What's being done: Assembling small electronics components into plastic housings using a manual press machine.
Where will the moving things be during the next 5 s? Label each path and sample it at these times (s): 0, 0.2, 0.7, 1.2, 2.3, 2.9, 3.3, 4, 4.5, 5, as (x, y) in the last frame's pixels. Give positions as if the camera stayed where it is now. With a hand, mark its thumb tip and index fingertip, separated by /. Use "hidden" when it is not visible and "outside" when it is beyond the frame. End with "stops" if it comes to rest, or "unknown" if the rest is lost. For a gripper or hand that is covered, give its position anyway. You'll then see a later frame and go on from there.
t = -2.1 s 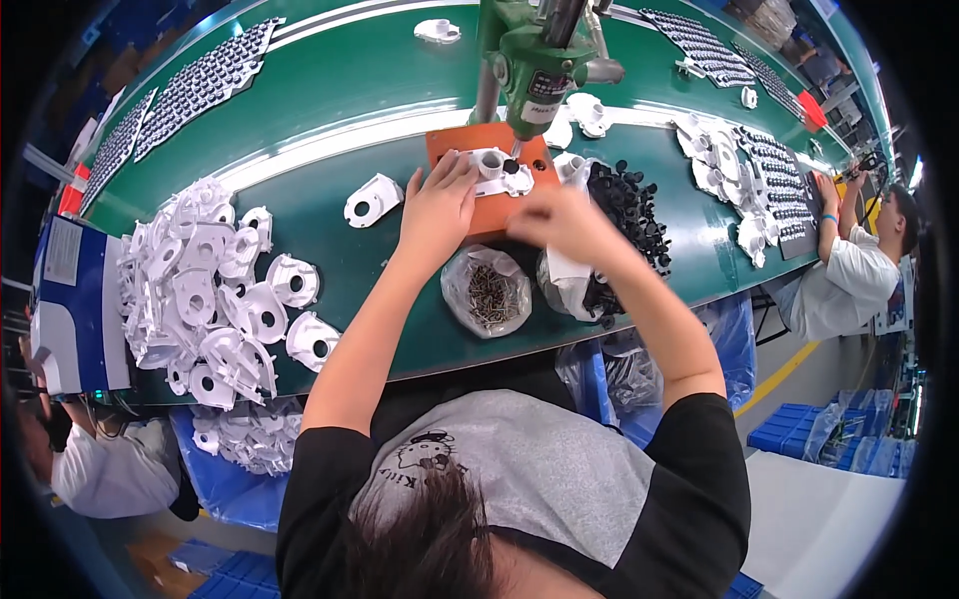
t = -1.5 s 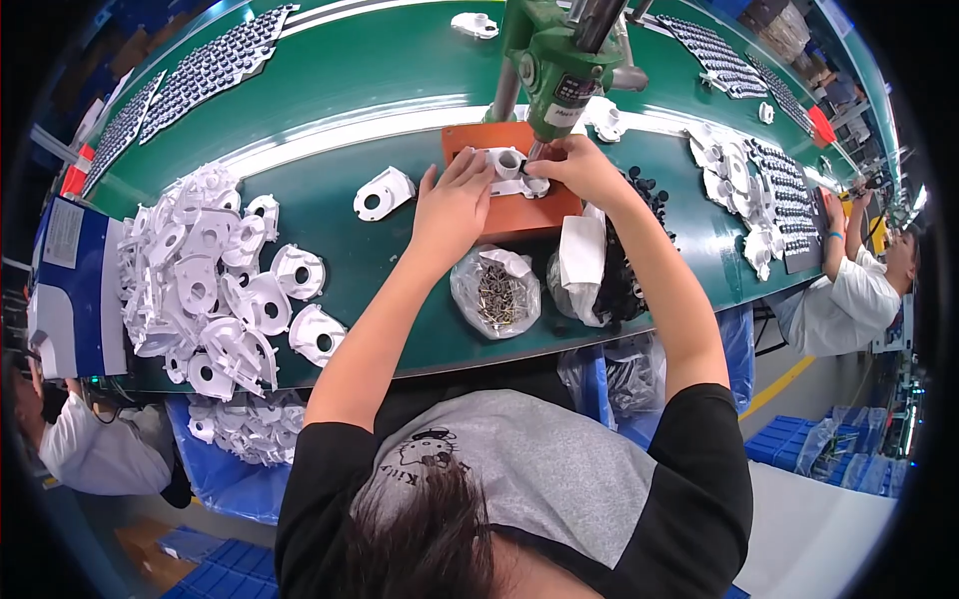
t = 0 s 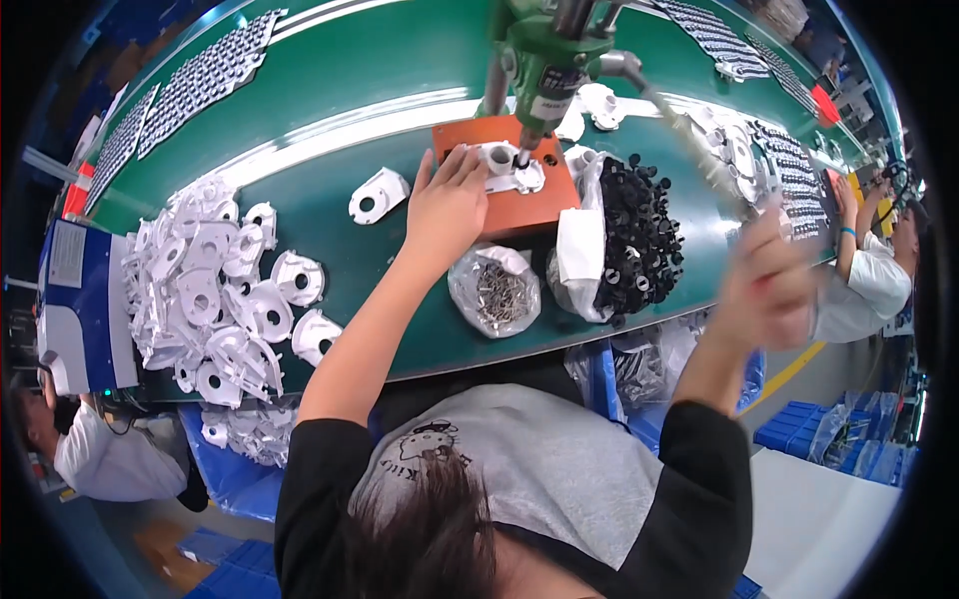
white plastic housing: (505, 166) (505, 166) (524, 169) (443, 85) (623, 97) stops
metal press lever: (701, 150) (692, 186) (607, 1) hidden hidden hidden hidden hidden hidden hidden
white plastic housing: hidden hidden hidden hidden (507, 220) (517, 220) (526, 213) (491, 166) (522, 166) (523, 167)
white plastic cover plate: hidden hidden hidden hidden (476, 232) (490, 227) (506, 215) (468, 180) hidden hidden
small black plastic insert: hidden hidden hidden hidden hidden hidden hidden hidden (678, 204) (539, 161)
left hand: (494, 185)/(496, 162) (494, 185)/(499, 163) (494, 173)/(506, 140) (437, 92)/(424, 73) (455, 209)/(464, 168) (473, 221)/(477, 187) (505, 241)/(492, 196) (462, 146)/(458, 143) (496, 168)/(491, 160) (507, 199)/(502, 167)
right hand: (814, 244)/(798, 241) (727, 340)/(714, 322) outside (708, 183)/(730, 179) (489, 261)/(509, 217) (504, 243)/(513, 231) (510, 245)/(517, 227) (687, 257)/(698, 253) (685, 209)/(680, 195) (549, 170)/(545, 160)

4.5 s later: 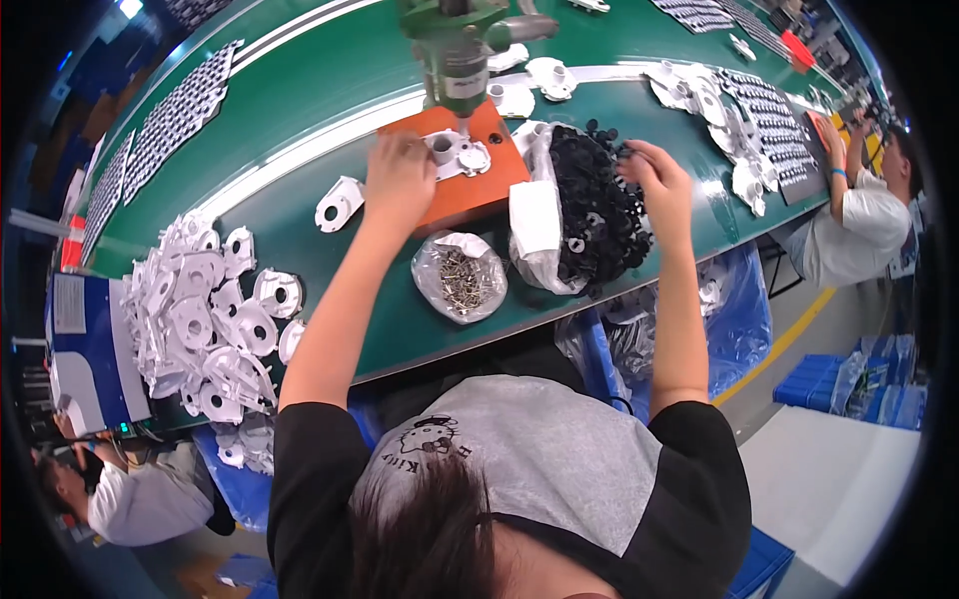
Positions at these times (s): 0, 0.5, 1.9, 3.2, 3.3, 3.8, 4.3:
metal press lever: hidden hidden hidden outside outside (676, 52) outside
small black plastic insert: (623, 154) (468, 144) stops
left hand: (430, 160)/(424, 154) (443, 187)/(432, 158) (445, 186)/(436, 156) (439, 191)/(427, 160) (444, 188)/(432, 157) (456, 190)/(448, 157) (426, 173)/(417, 134)
right hand: (633, 158)/(625, 145) (481, 150)/(476, 141) (497, 129)/(494, 122) (536, 110)/(527, 96) outside (787, 22)/(796, 20) unknown

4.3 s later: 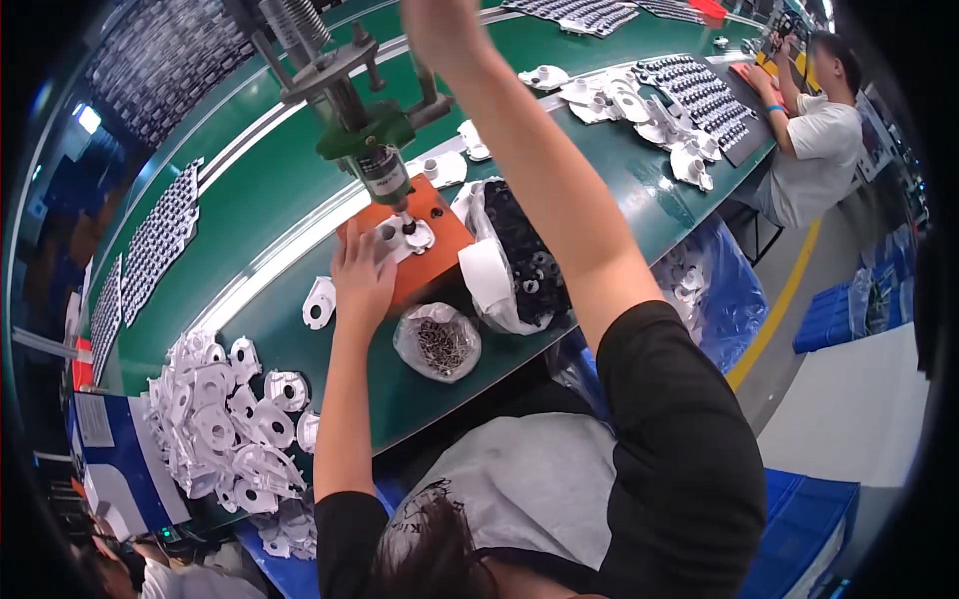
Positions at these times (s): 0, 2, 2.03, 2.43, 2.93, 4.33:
metal press lever: (421, 67) (398, 89) stops
white plastic housing: (691, 165) (668, 196) (667, 197) (545, 209) (397, 287) (406, 230)
white plastic cover plate: (243, 358) (242, 346) (244, 343) (249, 318) (368, 314) hidden
left hand: (387, 259)/(370, 228) (288, 333)/(251, 323) (279, 340)/(246, 331) (266, 324)/(246, 315) (384, 324)/(363, 281) (395, 249)/(384, 230)
right hand: outside (644, 217)/(670, 193) (643, 216)/(668, 191) (541, 236)/(558, 167) (398, 314)/(400, 236) (512, 190)/(509, 185)

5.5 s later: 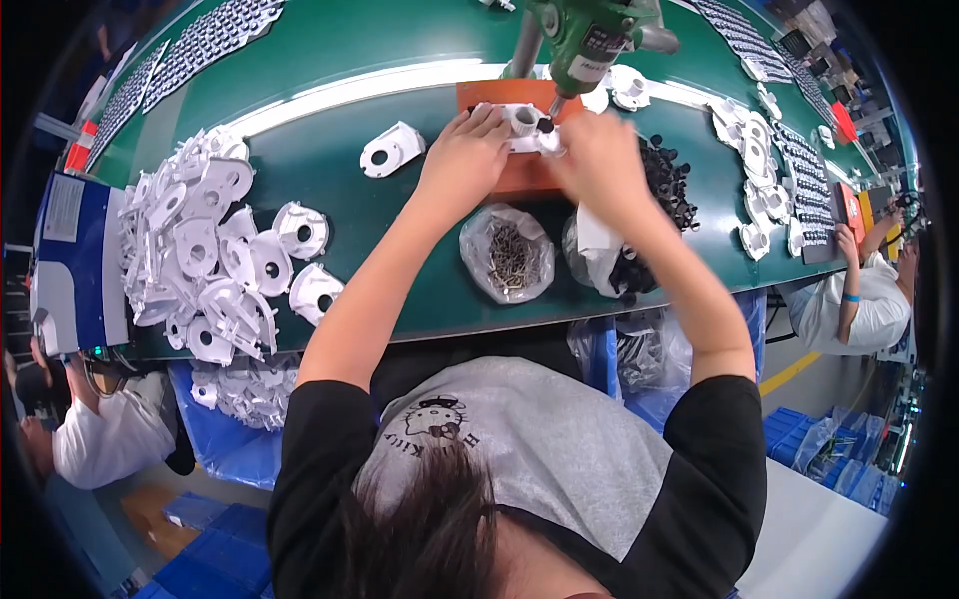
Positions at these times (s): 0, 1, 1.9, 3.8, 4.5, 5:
white plastic housing: (526, 129) (526, 129) (526, 129) (487, 115) (377, 50) (377, 50)
white plastic housing: (754, 240) (754, 240) (754, 240) hidden (764, 230) (536, 207)
white plastic cover plate: (301, 231) (301, 231) (301, 231) (301, 231) (303, 226) (492, 198)
small metal pin: hidden (571, 135) (552, 122) hidden hidden hidden
left hand: (507, 144)/(508, 123) (506, 145)/(508, 123) (511, 149)/(510, 124) (458, 97)/(452, 91) (324, 236)/(309, 185) (469, 167)/(518, 150)
right hand: (546, 163)/(567, 157) (569, 172)/(567, 152) (562, 144)/(558, 128) (738, 135)/(754, 125) (750, 227)/(779, 227) (512, 250)/(543, 173)

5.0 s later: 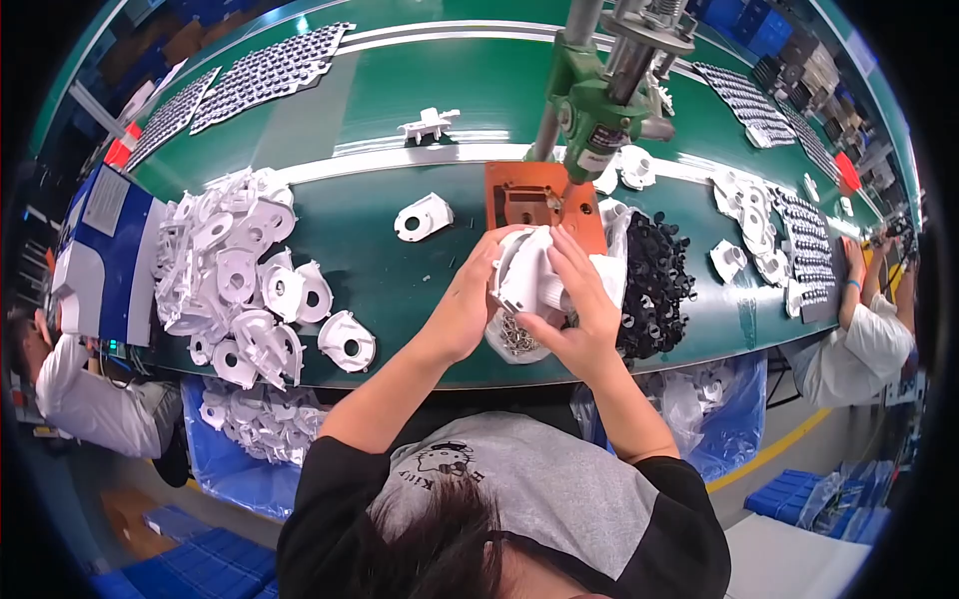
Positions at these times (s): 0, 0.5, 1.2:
white plastic housing: (539, 276) (535, 306) (500, 377)
white plastic cover plate: (505, 267) (500, 284) (475, 362)
left hand: (488, 240)/(529, 227) (489, 238)/(529, 255) (514, 371)/(536, 347)
right hand: (521, 312)/(549, 247) (545, 337)/(548, 282) (536, 386)/(498, 354)

